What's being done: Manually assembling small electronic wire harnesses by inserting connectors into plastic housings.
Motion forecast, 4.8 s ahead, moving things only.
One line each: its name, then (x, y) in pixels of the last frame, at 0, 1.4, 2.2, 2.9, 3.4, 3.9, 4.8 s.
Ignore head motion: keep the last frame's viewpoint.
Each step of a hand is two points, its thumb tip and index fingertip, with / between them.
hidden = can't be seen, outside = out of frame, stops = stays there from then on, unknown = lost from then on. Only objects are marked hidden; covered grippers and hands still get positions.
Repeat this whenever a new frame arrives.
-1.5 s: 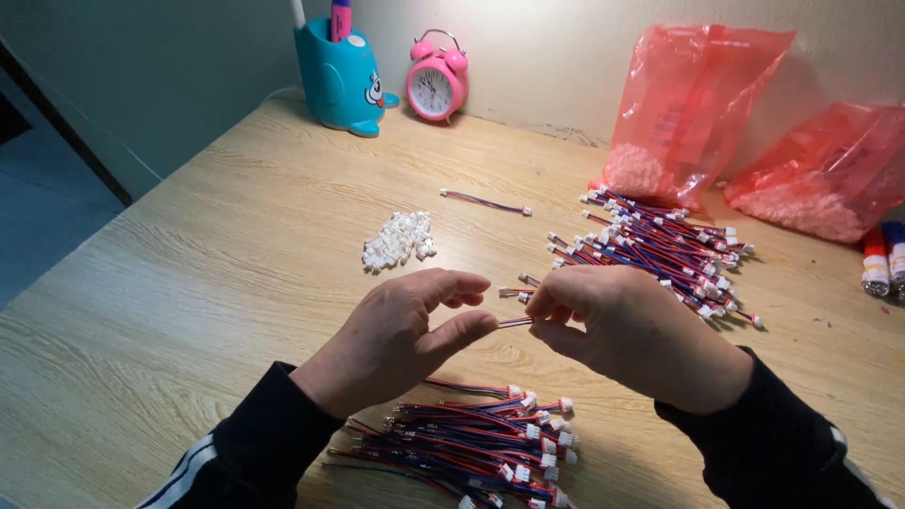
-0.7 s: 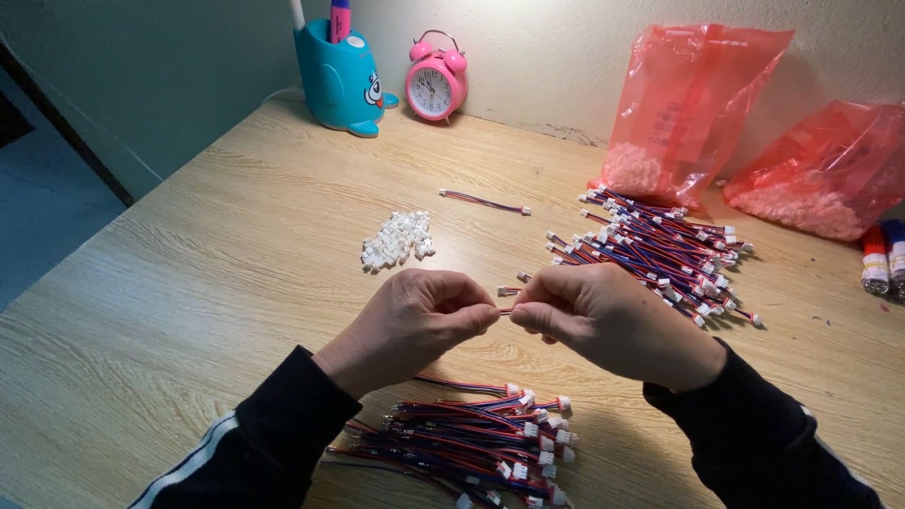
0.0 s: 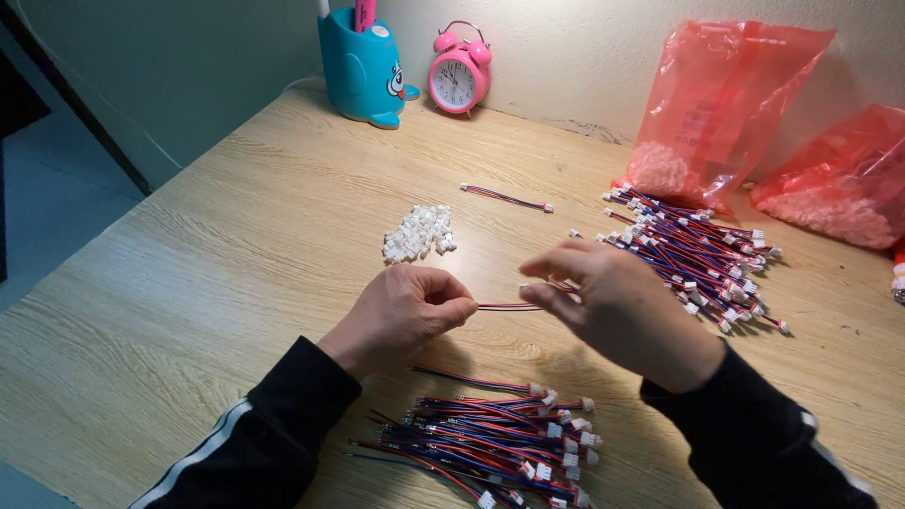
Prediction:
left hand: (469, 308)/(471, 312) (466, 285)/(467, 290) (466, 286)/(467, 289) (467, 287)/(468, 291) (474, 289)/(474, 298) (461, 279)/(464, 292) (421, 253)/(425, 250)
right hand: (527, 293)/(527, 279) (484, 290)/(485, 305) (477, 289)/(473, 287) (482, 287)/(480, 287) (489, 291)/(485, 299) (479, 291)/(477, 294) (492, 283)/(490, 289)

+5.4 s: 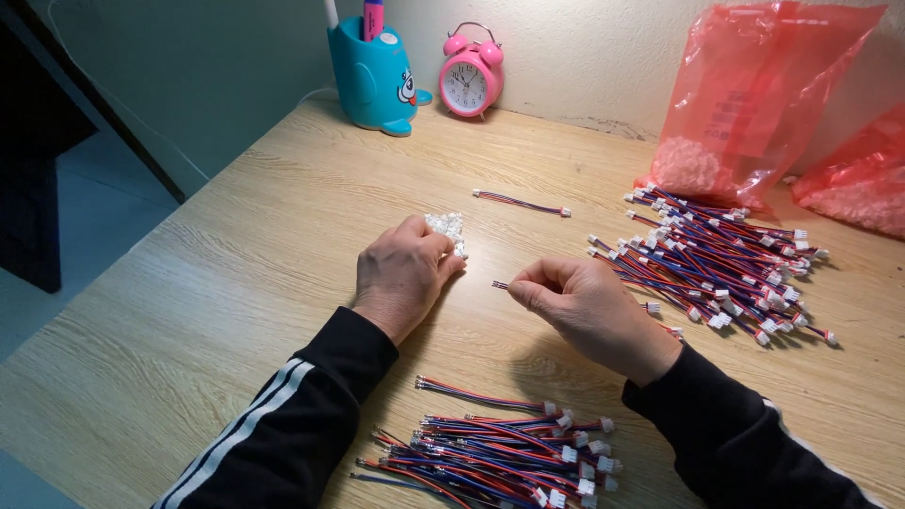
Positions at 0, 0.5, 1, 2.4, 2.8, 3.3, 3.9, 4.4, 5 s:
red and blue wire harness: (546, 298) (545, 304) (538, 314) (541, 319) (540, 319) (539, 311) (539, 315) (538, 315) (590, 301)
small white plastic housing: hidden hidden (474, 311) (483, 315) (482, 314) (482, 303) (485, 309) (485, 309) (537, 307)
left hand: (459, 263)/(449, 252) (472, 288)/(476, 284) (471, 301)/(489, 302) (477, 302)/(493, 304) (479, 304)/(493, 303) (478, 295)/(485, 298) (484, 297)/(486, 304) (487, 299)/(486, 302) (503, 396)/(496, 374)
right hand: (514, 290)/(511, 295) (514, 297)/(511, 301) (507, 312)/(507, 319) (504, 318)/(504, 325) (500, 314)/(503, 325) (504, 304)/(500, 312) (496, 312)/(496, 322) (500, 306)/(500, 319) (564, 306)/(564, 299)

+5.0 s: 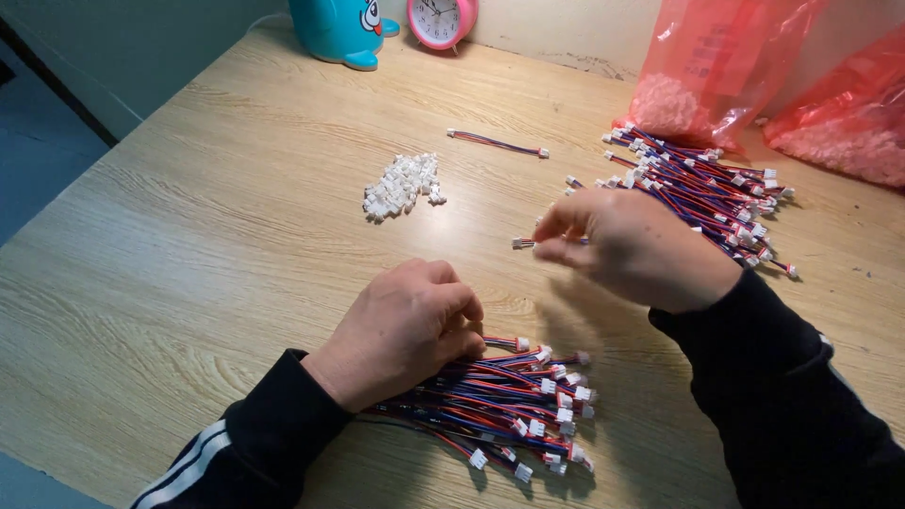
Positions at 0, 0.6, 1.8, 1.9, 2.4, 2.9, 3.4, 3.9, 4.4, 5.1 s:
red and blue wire harness: (568, 242) (625, 269) stops
red and blue wire harness: (478, 341) (489, 307) (493, 266) (495, 259) (492, 244) (501, 258) (504, 256) (511, 263) (511, 254) (515, 249)
left hand: (481, 340)/(473, 319) (467, 300)/(459, 303) (487, 269)/(489, 276) (473, 263)/(475, 270) (440, 256)/(442, 260) (461, 257)/(462, 258) (454, 245)/(454, 252) (455, 245)/(458, 247) (457, 241)/(456, 250) (453, 242)/(456, 241)
right hand: (542, 248)/(542, 242) (507, 314)/(509, 328) (493, 272)/(500, 284) (509, 259)/(515, 273) (548, 234)/(549, 237) (481, 259)/(481, 274) (477, 253)/(479, 270) (486, 254)/(486, 267) (475, 248)/(469, 245) (479, 246)/(473, 246)

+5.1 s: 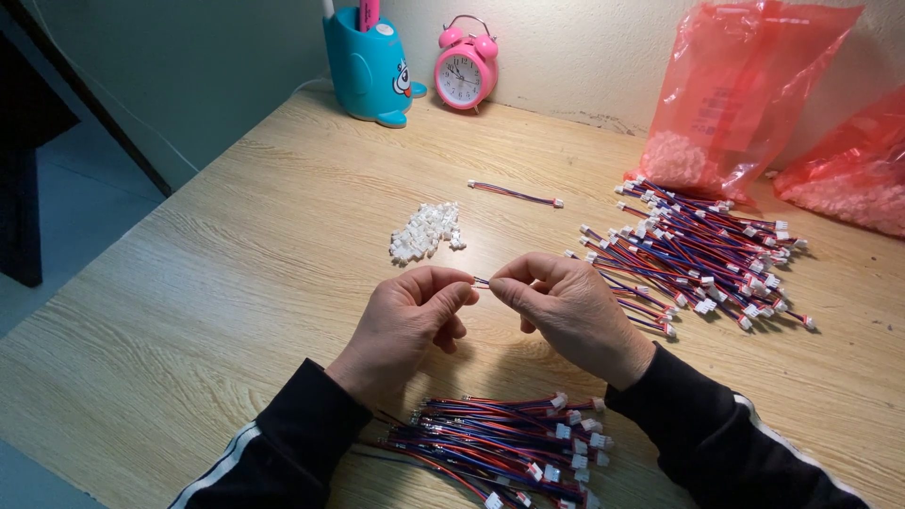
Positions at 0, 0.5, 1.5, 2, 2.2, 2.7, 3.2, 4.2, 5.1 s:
small white plastic housing: hidden hidden hidden hidden hidden hidden (471, 287) (477, 298) (481, 303)
left hand: (470, 284)/(473, 283) (474, 289)/(478, 294) (472, 287)/(474, 298) (451, 242)/(457, 228) (459, 250)/(460, 241) (463, 244)/(460, 247) (470, 287)/(474, 279) (474, 298)/(479, 291) (475, 302)/(482, 297)
right hand: (494, 288)/(488, 288) (493, 296)/(489, 302) (488, 297)/(487, 304) (516, 280)/(512, 290) (517, 282)/(514, 290) (516, 289)/(515, 297) (505, 296)/(505, 308) (502, 307)/(507, 321) (505, 307)/(506, 319)

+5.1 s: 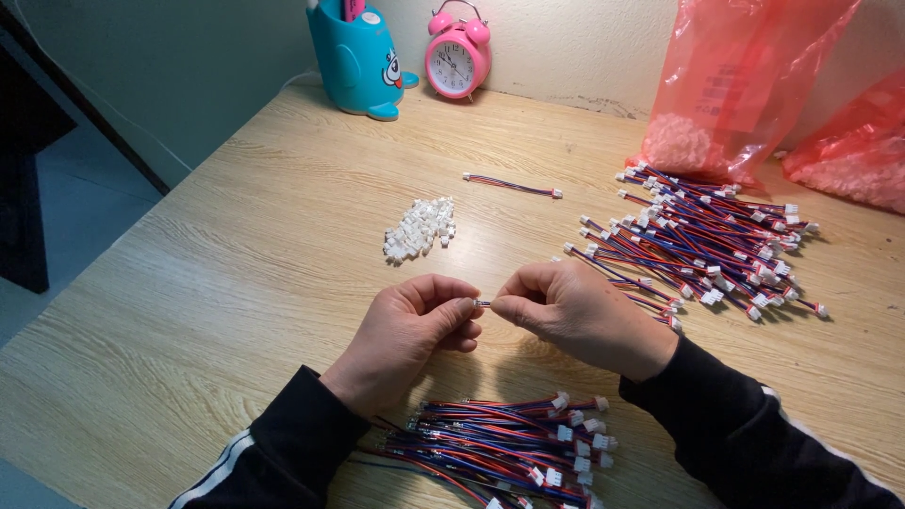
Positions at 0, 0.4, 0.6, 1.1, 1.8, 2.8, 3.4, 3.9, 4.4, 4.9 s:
red and blue wire harness: (532, 308) (531, 309) (529, 309) (526, 307) (524, 307) (595, 315) stops
red and blue wire harness: hidden hidden hidden hidden hidden hidden (455, 476) (448, 435) (517, 297) (518, 287)
small white plastic housing: (477, 303) (479, 303) (481, 302) (483, 299) (475, 299) (531, 283) stops
left hand: (471, 301)/(479, 295) (476, 304)/(482, 297) (475, 303)/(480, 297) (476, 302)/(482, 297) (473, 297)/(479, 291) (484, 385)/(493, 363) (484, 501)/(473, 491) (456, 433)/(448, 432) (514, 302)/(513, 313) (514, 296)/(515, 294)
right hand: (503, 305)/(504, 317) (499, 303)/(505, 317) (497, 306)/(504, 318) (494, 301)/(495, 314) (498, 302)/(499, 310) (556, 412)/(551, 402) (536, 440)/(531, 423) (517, 442)/(503, 415) (523, 294)/(520, 306) (518, 281)/(518, 291)

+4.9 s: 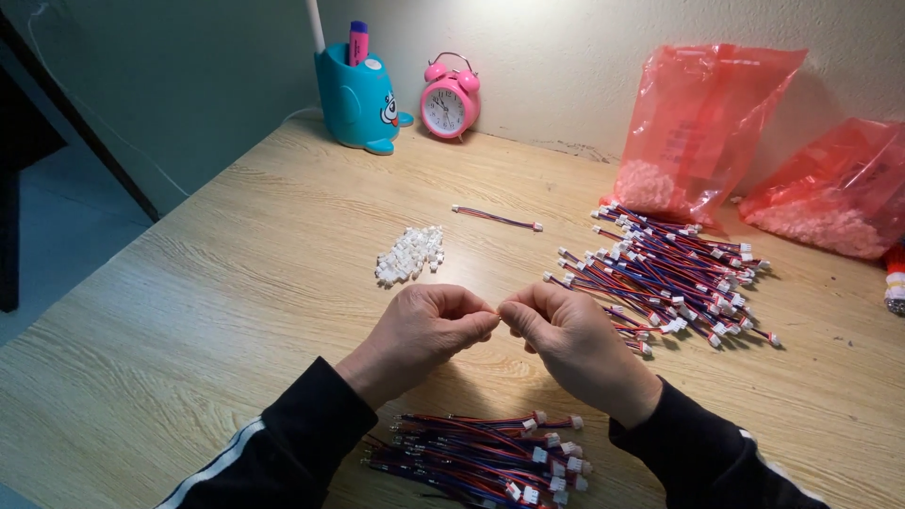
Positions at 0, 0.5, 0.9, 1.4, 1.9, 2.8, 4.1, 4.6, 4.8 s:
left hand: (495, 322)/(496, 320) (451, 315)/(453, 313) (448, 329)/(451, 329) (435, 298)/(444, 303) (448, 309)/(450, 314) (459, 308)/(456, 317) (438, 301)/(442, 306) (447, 305)/(446, 309) (446, 305)/(449, 311)
right hand: (499, 309)/(499, 319) (538, 279)/(535, 298) (488, 310)/(488, 296) (480, 317)/(482, 327) (468, 316)/(474, 332) (461, 309)/(466, 327) (464, 313)/(462, 317) (467, 315)/(463, 318) (470, 309)/(465, 317)

